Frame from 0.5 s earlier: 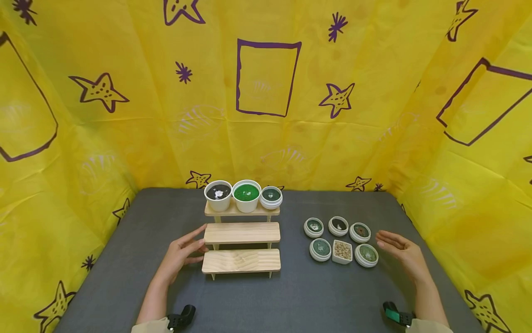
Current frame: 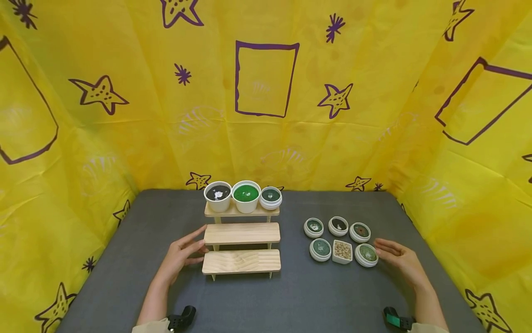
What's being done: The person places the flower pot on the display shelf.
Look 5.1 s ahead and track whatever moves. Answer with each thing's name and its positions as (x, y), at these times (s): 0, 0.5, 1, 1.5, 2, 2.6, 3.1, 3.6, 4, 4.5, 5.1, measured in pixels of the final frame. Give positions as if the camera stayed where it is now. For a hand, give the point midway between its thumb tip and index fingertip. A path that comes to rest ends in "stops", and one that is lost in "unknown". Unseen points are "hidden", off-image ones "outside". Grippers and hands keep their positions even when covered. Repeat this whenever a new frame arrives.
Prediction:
round white pot with light green top: (367, 254) (367, 254) (366, 254) (366, 255) (368, 253) (370, 248) (362, 243) (350, 241) (332, 239) (311, 237) (291, 228)
right hand: (376, 248) (368, 252) (367, 255) (367, 256) (368, 254) (372, 249) (364, 245) (351, 242) (333, 241) (311, 239) (290, 230)

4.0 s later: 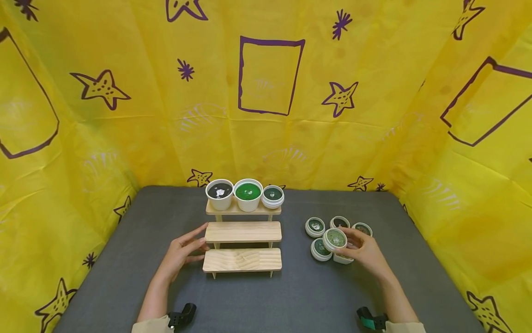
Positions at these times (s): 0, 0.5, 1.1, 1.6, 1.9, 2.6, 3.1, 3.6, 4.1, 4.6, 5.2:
round white pot with light green top: (335, 240) (313, 237) (294, 228) (280, 228) (266, 228) (239, 229) (224, 227) (220, 226) stops
right hand: (334, 241) (312, 239) (292, 230) (277, 229) (263, 230) (236, 230) (217, 228) (215, 228) (214, 228) (217, 228) (233, 230)

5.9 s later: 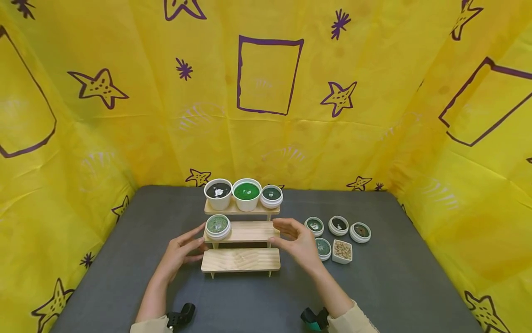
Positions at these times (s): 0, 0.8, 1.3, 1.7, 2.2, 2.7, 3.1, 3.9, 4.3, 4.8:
right hand: (268, 232) (318, 219) (335, 227) (344, 235) (346, 242) (345, 249) (345, 254) (345, 255) (345, 254) (348, 251)

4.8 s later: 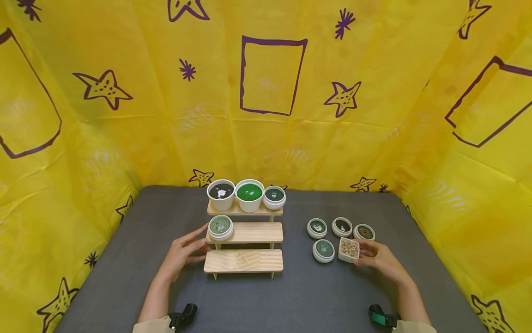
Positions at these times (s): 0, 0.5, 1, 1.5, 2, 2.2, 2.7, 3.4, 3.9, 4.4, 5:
square white pot with pebbles: (349, 250) (350, 246) (348, 244) (341, 241) (328, 239) (324, 238) (311, 233) (288, 232) (277, 230) (265, 230) (252, 230)
right hand: (352, 252) (353, 250) (351, 247) (345, 244) (330, 243) (325, 242) (313, 238) (288, 235) (276, 234) (264, 233) (252, 233)

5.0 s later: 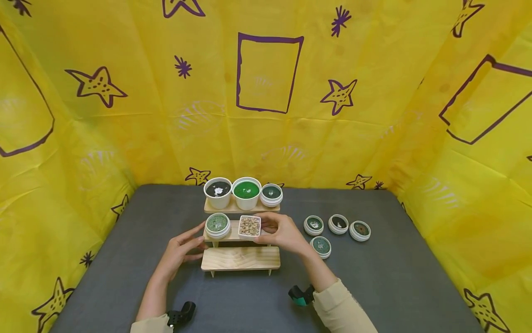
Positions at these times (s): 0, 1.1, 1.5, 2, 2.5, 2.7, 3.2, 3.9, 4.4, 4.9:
right hand: (249, 230) (245, 227) (245, 226) (246, 226) (249, 227) (254, 228) (270, 228) (296, 227) (311, 230) (321, 234)

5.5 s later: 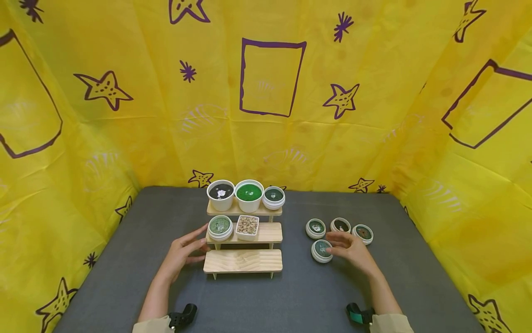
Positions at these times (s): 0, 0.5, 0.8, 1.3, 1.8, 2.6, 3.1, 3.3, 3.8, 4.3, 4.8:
round white pot with teal top: (322, 251) (322, 251) (322, 251) (322, 250) (322, 251) (321, 248) (318, 244) (316, 241) (309, 235) (300, 232) (289, 229)
right hand: (325, 244) (323, 249) (322, 252) (322, 253) (321, 253) (320, 250) (317, 246) (315, 244) (307, 237) (299, 234) (287, 232)

